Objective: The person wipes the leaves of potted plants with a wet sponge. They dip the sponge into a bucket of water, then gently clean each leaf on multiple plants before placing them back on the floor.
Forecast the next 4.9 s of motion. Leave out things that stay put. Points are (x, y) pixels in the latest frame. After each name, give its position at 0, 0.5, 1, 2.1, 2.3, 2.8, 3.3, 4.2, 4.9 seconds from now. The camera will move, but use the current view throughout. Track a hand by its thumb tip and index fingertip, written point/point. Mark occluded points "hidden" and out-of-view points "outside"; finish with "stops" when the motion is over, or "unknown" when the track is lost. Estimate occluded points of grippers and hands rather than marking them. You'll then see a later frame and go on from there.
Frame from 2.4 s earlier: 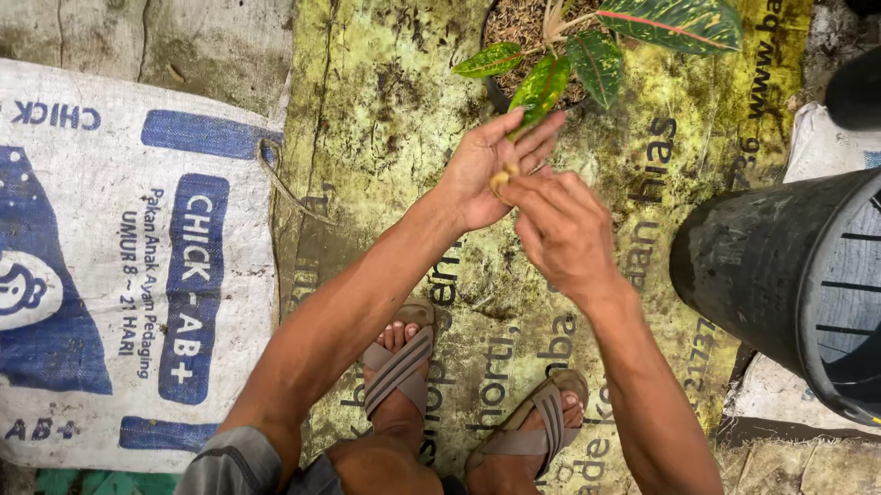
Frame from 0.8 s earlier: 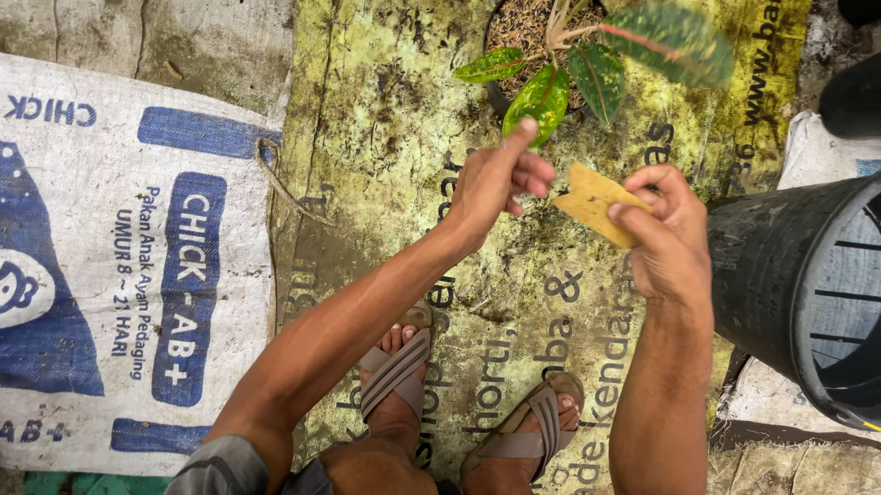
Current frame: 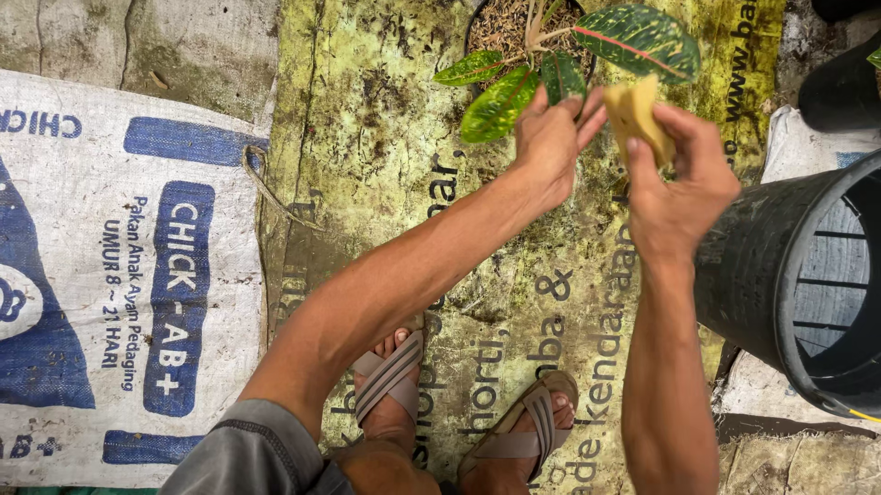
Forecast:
yellow sponge: (637, 121) (543, 57) (536, 60) (557, 161) (624, 142) (592, 117) (609, 142) (557, 88) (820, 194)
left hand: (574, 103)/(559, 82) (564, 119)/(556, 73) (560, 124)/(553, 79) (551, 105)/(551, 86) (553, 97)/(563, 97) (572, 88)/(581, 131) (585, 96)/(581, 139) (549, 105)/(575, 99) (562, 93)/(579, 93)
right hand: (633, 140)/(654, 111) (576, 67)/(560, 63) (575, 64)/(550, 50) (595, 173)/(576, 155) (632, 143)/(630, 117) (597, 82)/(590, 76) (619, 113)/(622, 89) (587, 114)/(570, 91) (838, 218)/(840, 183)

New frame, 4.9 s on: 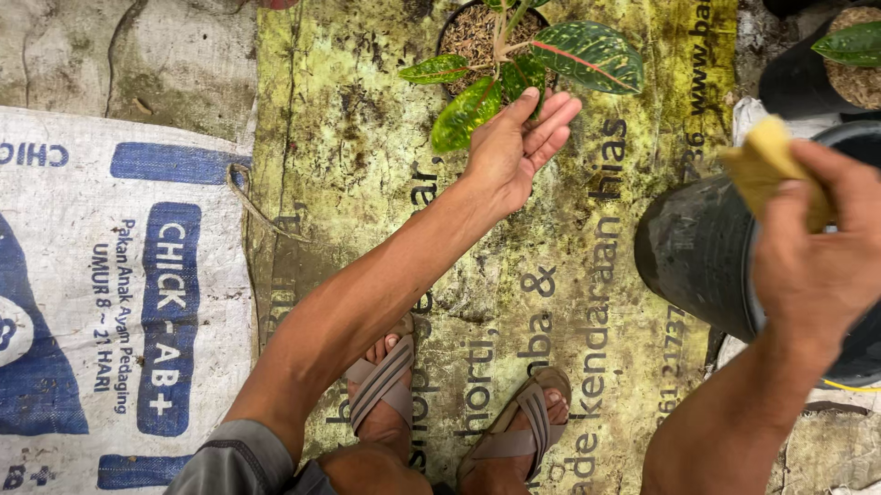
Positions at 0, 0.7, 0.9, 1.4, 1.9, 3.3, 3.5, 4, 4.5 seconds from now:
yellow sponge: (774, 175) (708, 179) (693, 139) (522, 58) (524, 40) (612, 110) (594, 107) hidden hidden
left hand: (530, 97)/(546, 96) (597, 43)/(607, 55) (563, 86)/(567, 71) (529, 114)/(521, 75) (514, 112)/(515, 80) (515, 92)/(524, 44) (557, 104)/(588, 2) (602, 8)/(584, 2) outside/(586, 44)
right hand: (792, 196)/(789, 163) (726, 179)/(716, 133) (688, 136)/(721, 100) (553, 48)/(530, 43) (550, 34)/(530, 33) (626, 90)/(625, 79) (615, 92)/(609, 86) (583, 19)/(562, 39) outside

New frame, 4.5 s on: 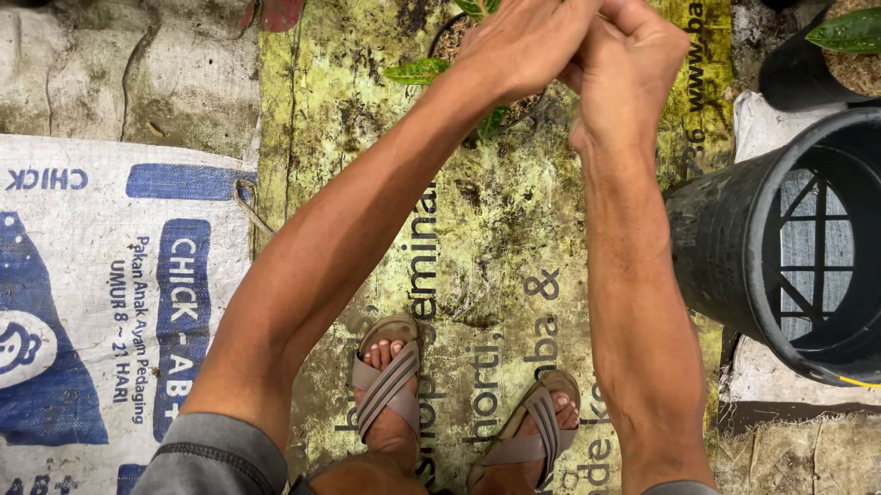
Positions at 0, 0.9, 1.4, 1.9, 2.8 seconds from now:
yellow sponge: hidden hidden (778, 84) (807, 297) (787, 301)
left hand: outside/(574, 47) outside/(569, 45) (556, 117)/(534, 147) (426, 140)/(429, 130) (455, 108)/(451, 105)
right hand: (580, 2)/(569, 1) outside/(605, 8) (808, 69)/(805, 53) (814, 288)/(828, 267) (867, 262)/outside

